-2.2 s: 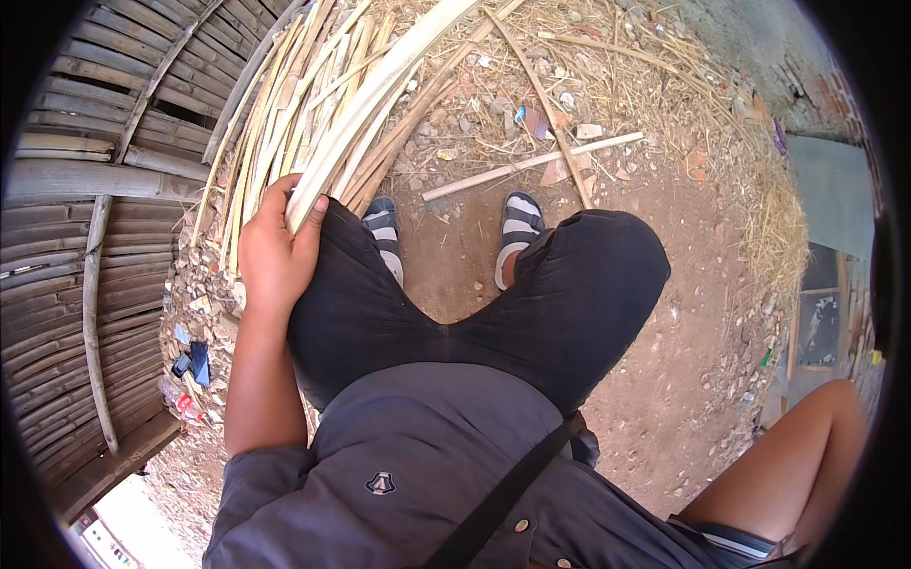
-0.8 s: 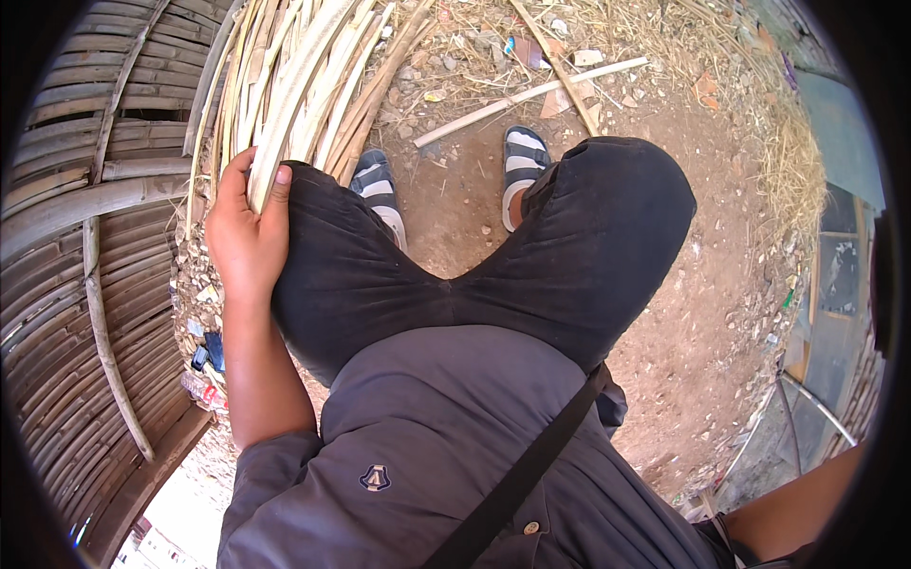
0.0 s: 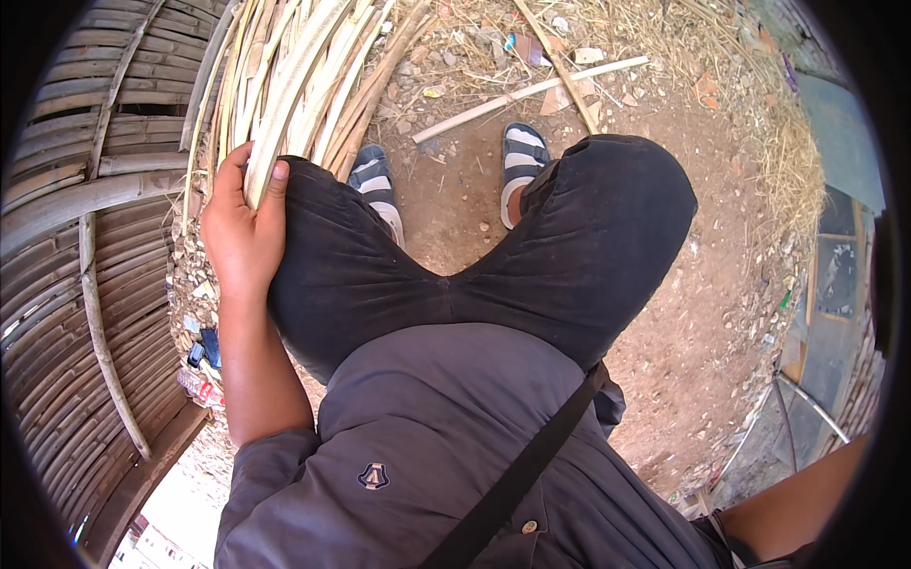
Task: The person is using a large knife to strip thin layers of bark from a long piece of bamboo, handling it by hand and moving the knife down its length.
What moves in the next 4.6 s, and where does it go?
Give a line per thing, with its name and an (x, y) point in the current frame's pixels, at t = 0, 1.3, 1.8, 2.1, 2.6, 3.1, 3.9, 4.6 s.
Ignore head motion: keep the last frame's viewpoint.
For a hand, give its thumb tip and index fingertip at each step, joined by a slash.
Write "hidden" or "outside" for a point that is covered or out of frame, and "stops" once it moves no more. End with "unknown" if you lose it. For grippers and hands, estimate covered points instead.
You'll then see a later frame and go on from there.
long pale bamboo strip: (302, 63) (314, 48) outside outside outside outside outside outside
left hand: (279, 161)/(253, 150) (279, 161)/(253, 146) (231, 31)/(211, 53) (262, 34)/(247, 44) (259, 58)/(247, 60) (291, 41)/(273, 38) (282, 41)/(266, 37) (289, 36)/(273, 39)
right hand: (848, 318)/(839, 323) (869, 341)/(861, 345) unknown

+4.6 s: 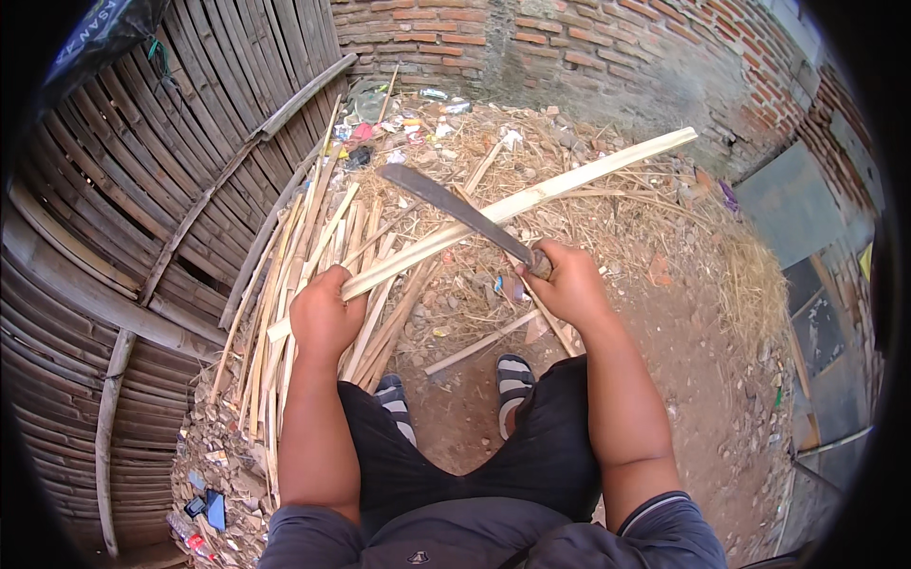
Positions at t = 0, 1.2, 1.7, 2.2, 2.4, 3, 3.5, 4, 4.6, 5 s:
long pale bamboo strip: (491, 216) (483, 202) (490, 198) (485, 190) (495, 205) (494, 211) (486, 207) (492, 200) (479, 200) (485, 206)
large machete with wooden handle: (467, 215) (468, 214) (469, 219) (533, 171) (426, 252) (468, 208) (532, 168) (423, 252) (471, 189) (470, 195)
left hand: (358, 290)/(346, 288) (333, 291)/(323, 290) (338, 292)/(331, 289) (351, 289)/(340, 287) (372, 293)/(362, 291) (377, 293)/(363, 293) (367, 297)/(357, 291) (368, 284)/(358, 275) (378, 284)/(364, 281) (372, 287)/(358, 282)
right hand: (523, 269)/(538, 258) (543, 255)/(557, 244) (537, 268)/(547, 255) (554, 247)/(566, 241) (509, 290)/(514, 267) (515, 277)/(527, 259) (536, 248)/(556, 236) (506, 294)/(510, 273) (516, 260)/(528, 249) (521, 270)/(531, 258)

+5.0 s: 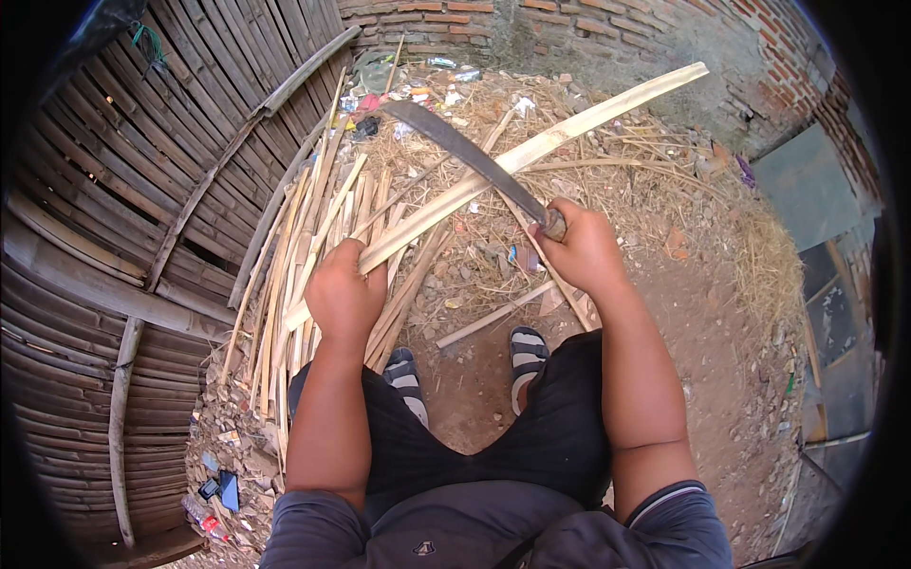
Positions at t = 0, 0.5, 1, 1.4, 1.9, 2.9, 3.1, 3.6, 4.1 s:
long pale bamboo strip: (495, 172) (513, 175) (516, 179) (515, 175) (510, 170) (499, 196) (516, 203) (524, 205) (517, 200)
large machete with wooden handle: (478, 161) (463, 192) (438, 230) (461, 196) (509, 156) (568, 131) (609, 141) (642, 159) (647, 165)
left hand: (376, 260)/(362, 255) (374, 260)/(364, 258) (382, 262)/(368, 263) (396, 265)/(377, 271) (396, 266)/(378, 271) (407, 258)/(382, 243) (421, 263)/(397, 247) (391, 253)/(385, 247) (326, 232)/(326, 235)
right hand: (534, 239)/(545, 227) (540, 245)/(549, 231) (531, 255)/(540, 244) (541, 247)/(549, 231) (559, 229)/(569, 213) (537, 208)/(548, 212) (547, 196)/(565, 203) (569, 190)/(591, 196) (579, 187)/(602, 194)

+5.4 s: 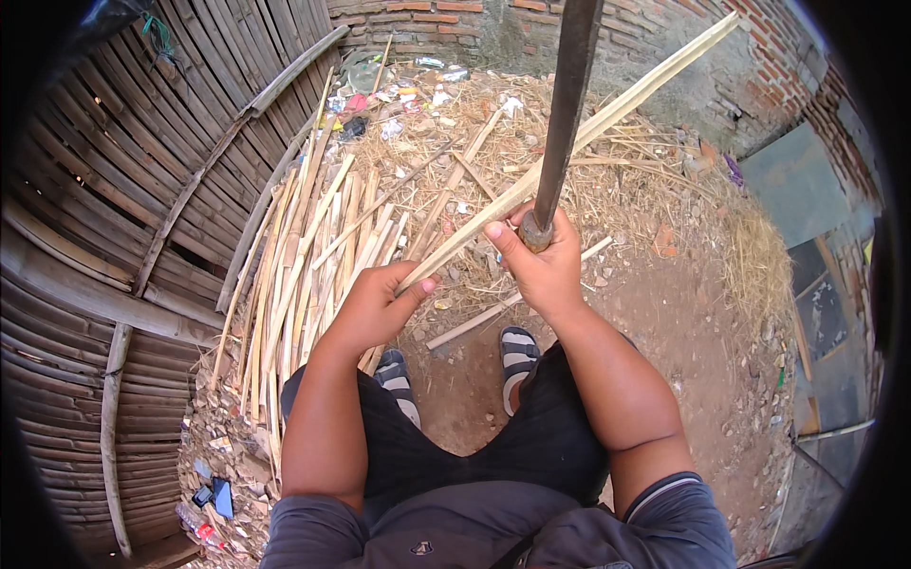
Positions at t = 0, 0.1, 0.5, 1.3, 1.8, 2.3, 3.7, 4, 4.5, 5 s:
long pale bamboo strip: (534, 178) (514, 188) (467, 164) (488, 171) (416, 212) (401, 258) (420, 290) (417, 284) (420, 274) (406, 264)
large machete with wooden handle: (564, 114) (533, 119) (441, 189) (512, 137) (439, 209) (432, 233) (530, 148) (453, 216) (438, 246) (408, 284)
left hand: (426, 290)/(423, 285) (407, 276)/(402, 274) (352, 270)/(332, 280) (348, 279)/(334, 294) (289, 432)/(283, 451) (302, 464)/(308, 486) (309, 458)/(305, 481) (304, 457)/(304, 484) (301, 454)/(306, 482) (297, 452)/(304, 483)
right hand: (490, 228)/(509, 224) (501, 225)/(520, 221) (516, 235)/(539, 226) (563, 222)/(575, 207) (526, 257)/(540, 241) (512, 276)/(523, 258) (561, 222)/(571, 207) (529, 258)/(540, 238) (520, 270)/(533, 250) (500, 308)/(506, 277)

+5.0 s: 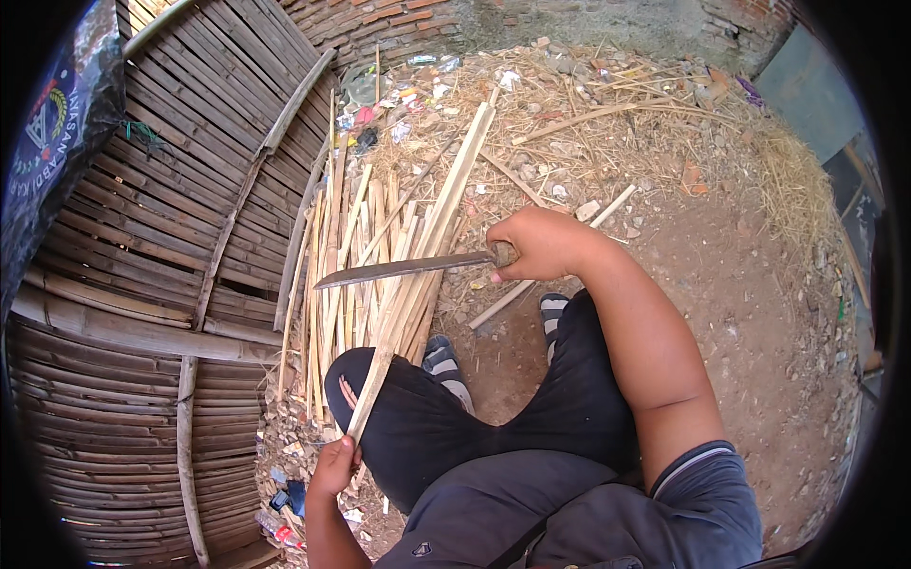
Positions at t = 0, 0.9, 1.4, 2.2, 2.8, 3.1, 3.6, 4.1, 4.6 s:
long pale bamboo strip: (424, 250) (422, 257) (416, 262) (428, 270) (422, 287) (425, 273) (424, 274) (405, 270) (402, 271)
large machete with wooden handle: (413, 266) (451, 181) (448, 174) (401, 289) (397, 320) (405, 249) (403, 248) (379, 309) (378, 334)
left hand: (345, 434)/(356, 465) (365, 439)/(361, 461) (355, 437)/(362, 462) (354, 436)/(361, 463) (368, 441)/(359, 464) (371, 438)/(360, 461) (371, 440)/(362, 460) stops
right hand: (501, 272)/(505, 242) (519, 231)/(525, 209) (514, 229)/(521, 205) (479, 297)/(481, 269) (477, 308)/(479, 279) (479, 281)/(481, 255) (478, 281)/(484, 257) (463, 305)/(462, 283) (459, 300)/(461, 280)

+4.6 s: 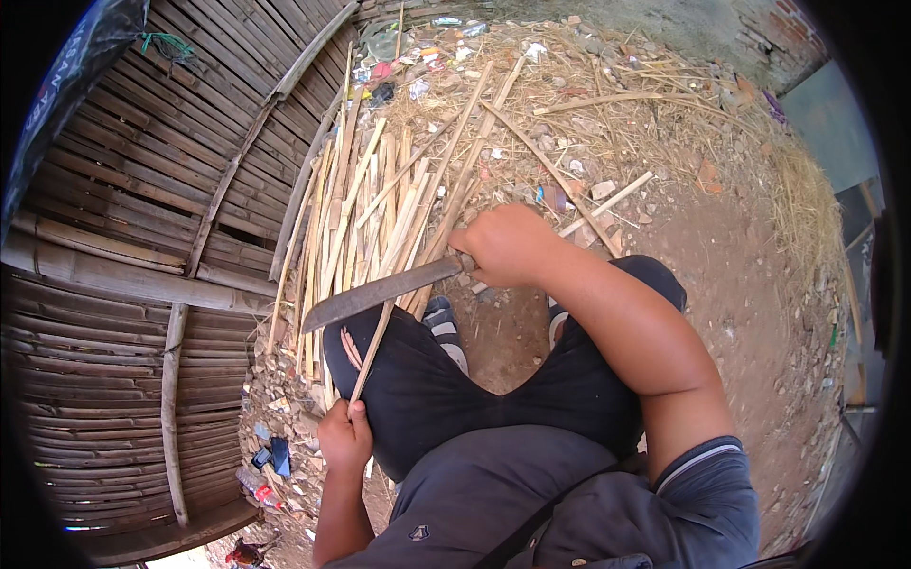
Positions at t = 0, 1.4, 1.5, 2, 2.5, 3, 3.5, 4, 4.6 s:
long pale bamboo strip: (416, 225) (440, 212) (441, 212) (429, 200) (412, 188) (407, 189) (430, 201) (443, 205) (417, 189)
large machete with wooden handle: (387, 287) (440, 155) (412, 264) (415, 209) (416, 187) (400, 232) (416, 193) (428, 169) (418, 170)
left hand: (360, 400)/(353, 420) (353, 399)/(345, 420) (350, 401)/(343, 422) (346, 395)/(360, 421) (348, 385)/(367, 416) (392, 393)/(386, 410) (407, 393)/(393, 409) (411, 395)/(394, 410) (400, 396)/(386, 410)
right hand: (476, 259)/(480, 239) (526, 193)/(537, 179) (505, 249)/(509, 223) (513, 239)/(521, 209) (512, 230)/(522, 206) (501, 241)/(510, 219) (512, 226)/(511, 206) (518, 213)/(523, 193) (518, 216)/(519, 192)

